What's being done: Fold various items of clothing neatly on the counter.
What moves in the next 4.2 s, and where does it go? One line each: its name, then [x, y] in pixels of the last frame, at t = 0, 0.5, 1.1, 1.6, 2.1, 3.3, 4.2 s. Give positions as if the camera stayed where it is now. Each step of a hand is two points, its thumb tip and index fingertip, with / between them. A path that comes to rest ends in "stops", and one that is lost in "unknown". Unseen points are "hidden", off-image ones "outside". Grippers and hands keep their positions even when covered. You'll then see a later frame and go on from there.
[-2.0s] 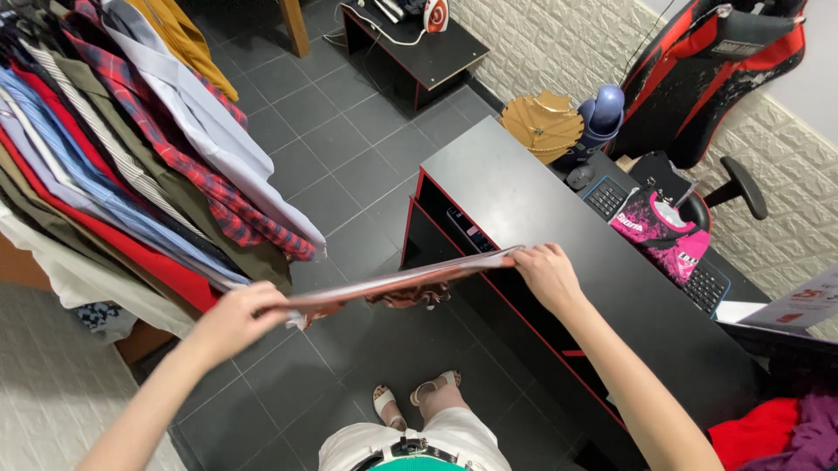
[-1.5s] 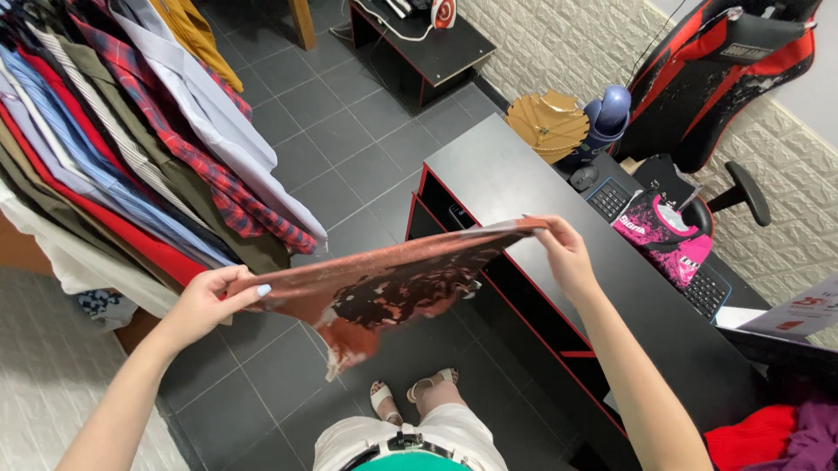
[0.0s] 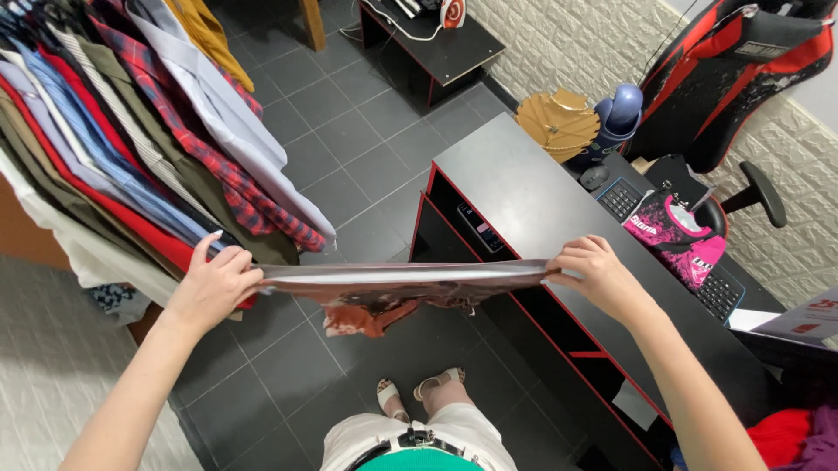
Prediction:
rust and brown patterned T-shirt: [399, 290] [395, 278] [399, 258] [399, 287] [396, 313] [607, 120] [588, 210]
left hand: [264, 281]/[249, 280] [217, 248]/[230, 251] [241, 256]/[244, 250] [270, 273]/[278, 267] [292, 308]/[300, 309] [525, 53]/[535, 35] [625, 288]/[631, 286]
right hand: [546, 277]/[551, 273] [544, 231]/[548, 208] [550, 233]/[551, 229] [530, 240]/[524, 230] [504, 270]/[482, 262] [778, 35]/[806, 5] [727, 227]/[735, 218]

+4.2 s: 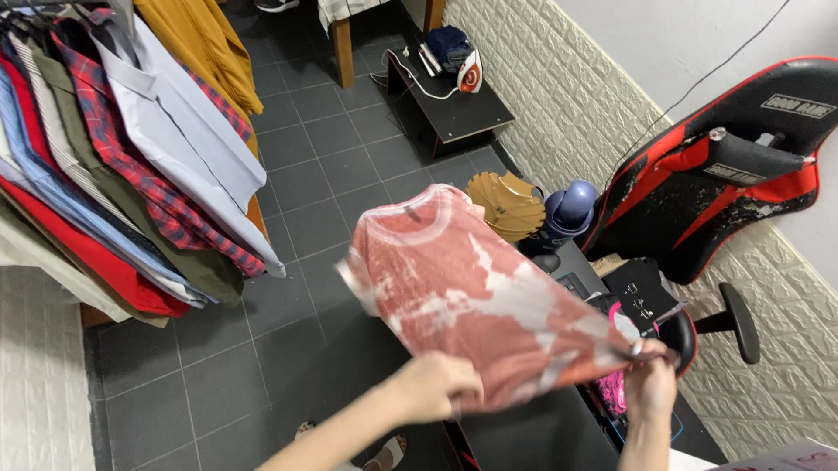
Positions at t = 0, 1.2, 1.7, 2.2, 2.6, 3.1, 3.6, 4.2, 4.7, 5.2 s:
rust and brown patterned T-shirt: [482, 304] [473, 321] [462, 317] [490, 358] [485, 368] [489, 368] [497, 365] [488, 374] stops
left hand: [473, 403]/[479, 402] [452, 356]/[455, 346] [358, 219]/[353, 223] [431, 266]/[443, 244] [487, 304]/[496, 271] [480, 290]/[484, 258] [456, 284]/[461, 263] [388, 290]/[373, 270] [365, 300]/[365, 300] [376, 285]/[379, 284]
right hand: [637, 357]/[642, 350] [600, 442]/[610, 413] [511, 387]/[545, 385] [548, 437]/[579, 436] [570, 433]/[601, 430] [560, 450]/[596, 460] outside outside outside outside

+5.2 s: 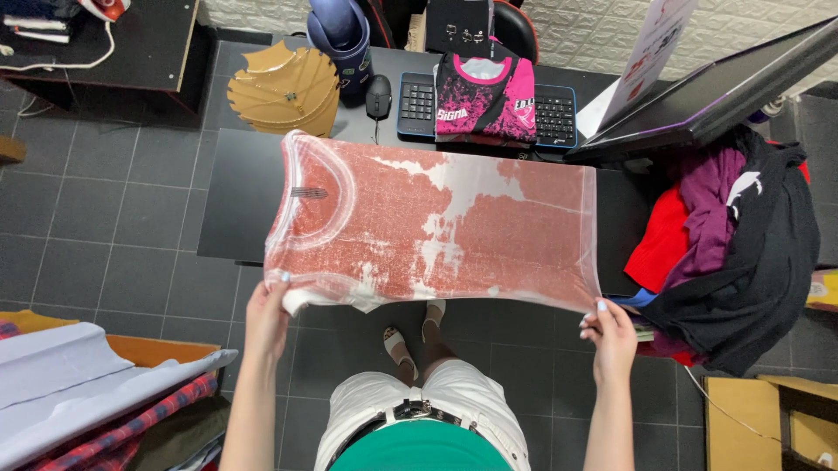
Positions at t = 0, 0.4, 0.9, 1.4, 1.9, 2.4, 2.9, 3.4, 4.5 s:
rust and brown patterned T-shirt: [435, 226] [438, 205] [436, 198] [436, 206] [430, 212] [430, 201] stops
left hand: [287, 280]/[290, 275] [285, 194]/[290, 193] [343, 218]/[319, 190] [344, 247]/[326, 218] [381, 222]/[384, 216] [377, 227]/[345, 202] [326, 232]/[301, 207] [272, 254]/[260, 250] [357, 201]/[336, 169]
right hand: [601, 305]/[597, 301] [606, 235]/[600, 232] [539, 239]/[560, 213] [553, 254]/[566, 235] [564, 242]/[573, 237] [582, 224]/[585, 211] [516, 218]/[515, 198] [363, 202]/[355, 188] [517, 203]/[530, 180]

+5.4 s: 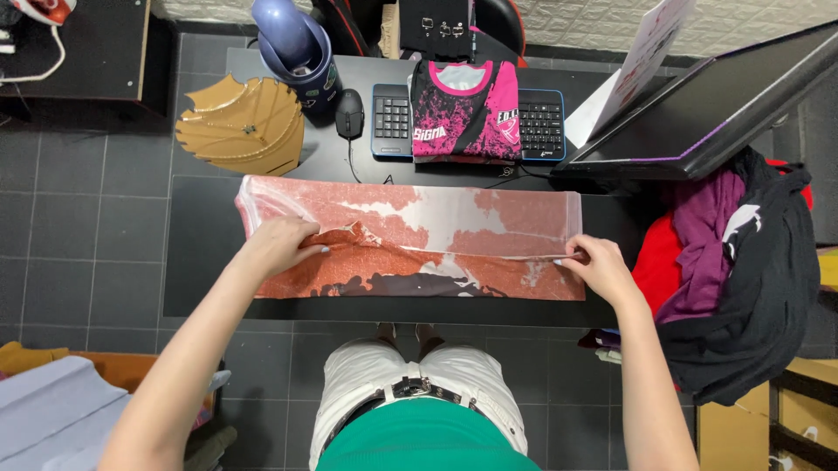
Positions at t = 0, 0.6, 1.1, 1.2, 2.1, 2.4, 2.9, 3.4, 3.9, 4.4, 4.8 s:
left hand: [322, 253]/[307, 243] [300, 332]/[298, 325] [295, 322]/[293, 318] [291, 299]/[293, 292] [270, 260]/[260, 263] [262, 251]/[260, 249] [274, 252]/[248, 241] [259, 295]/[235, 280] [249, 307]/[233, 288] [385, 296]/[376, 258] [335, 287]/[310, 254]
right hand: [561, 265]/[570, 256] [577, 322]/[572, 315] [576, 329]/[569, 321] [578, 314]/[572, 305] [558, 284]/[566, 278] [575, 279]/[576, 275] [569, 281]/[575, 277] [379, 264]/[379, 253] [369, 258]/[373, 255] [487, 280]/[501, 248] [507, 270]/[528, 240]

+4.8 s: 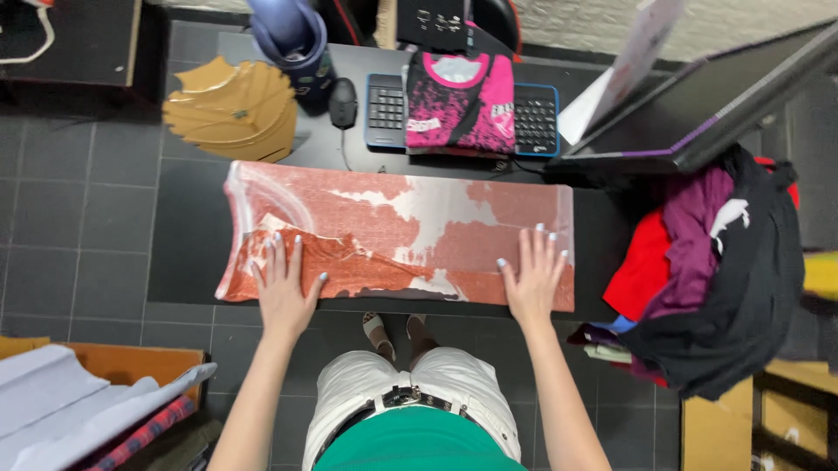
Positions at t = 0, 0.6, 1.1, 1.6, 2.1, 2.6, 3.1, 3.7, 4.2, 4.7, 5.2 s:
left hand: [326, 274]/[301, 240] [321, 289]/[294, 258] [332, 256]/[301, 229] [324, 254]/[301, 229] [365, 161]/[367, 158] [420, 170]/[408, 174] [355, 165]/[341, 167] [327, 170]/[314, 165] [334, 143]/[324, 174] [359, 167]/[356, 170] [314, 170]/[310, 160]
right hand: [499, 260]/[521, 230] [494, 274]/[506, 243] [501, 250]/[513, 218] [512, 249]/[520, 223] [462, 172]/[464, 172] [429, 177]/[434, 173] [468, 186]/[481, 175] [510, 193]/[511, 184] [527, 180]/[528, 172] [528, 183]/[530, 174] [544, 188]/[546, 179]

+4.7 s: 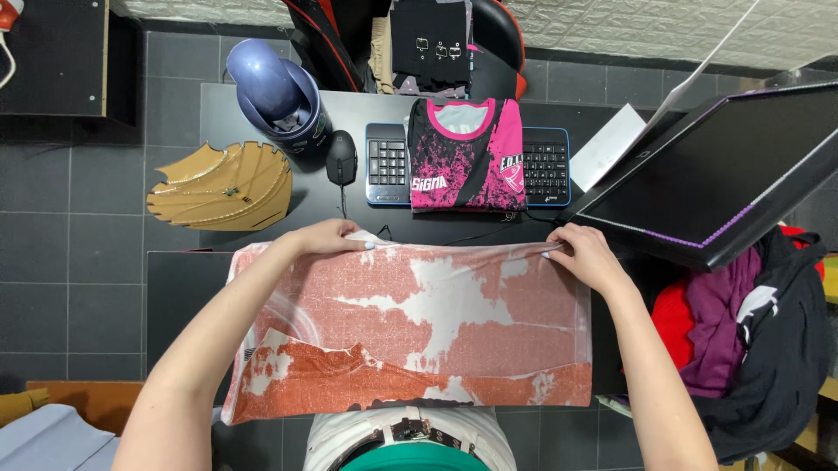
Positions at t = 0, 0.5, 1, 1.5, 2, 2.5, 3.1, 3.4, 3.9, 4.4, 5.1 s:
rust and brown patterned T-shirt: [412, 327] [412, 327] [413, 343] [412, 341] [410, 341] [417, 343] [409, 336] [409, 336] [402, 320] [388, 321] [381, 346]
left hand: [369, 248]/[364, 242] [321, 253]/[315, 240] [294, 323]/[295, 314] [294, 332]/[296, 315] [320, 324]/[324, 313] [320, 329]/[316, 325] [381, 353]/[367, 313] [384, 337]/[370, 299] [517, 301]/[532, 295] [553, 277]/[554, 280] [496, 293]/[505, 294]
right hand: [548, 256]/[549, 245] [565, 264]/[568, 254] [568, 309]/[565, 302] [561, 313]/[561, 301] [559, 311]/[559, 307] [578, 315]/[571, 310] [519, 323]/[530, 293] [515, 308]/[529, 277] [567, 348]/[602, 342] [560, 356]/[579, 352] [468, 386]/[472, 375]

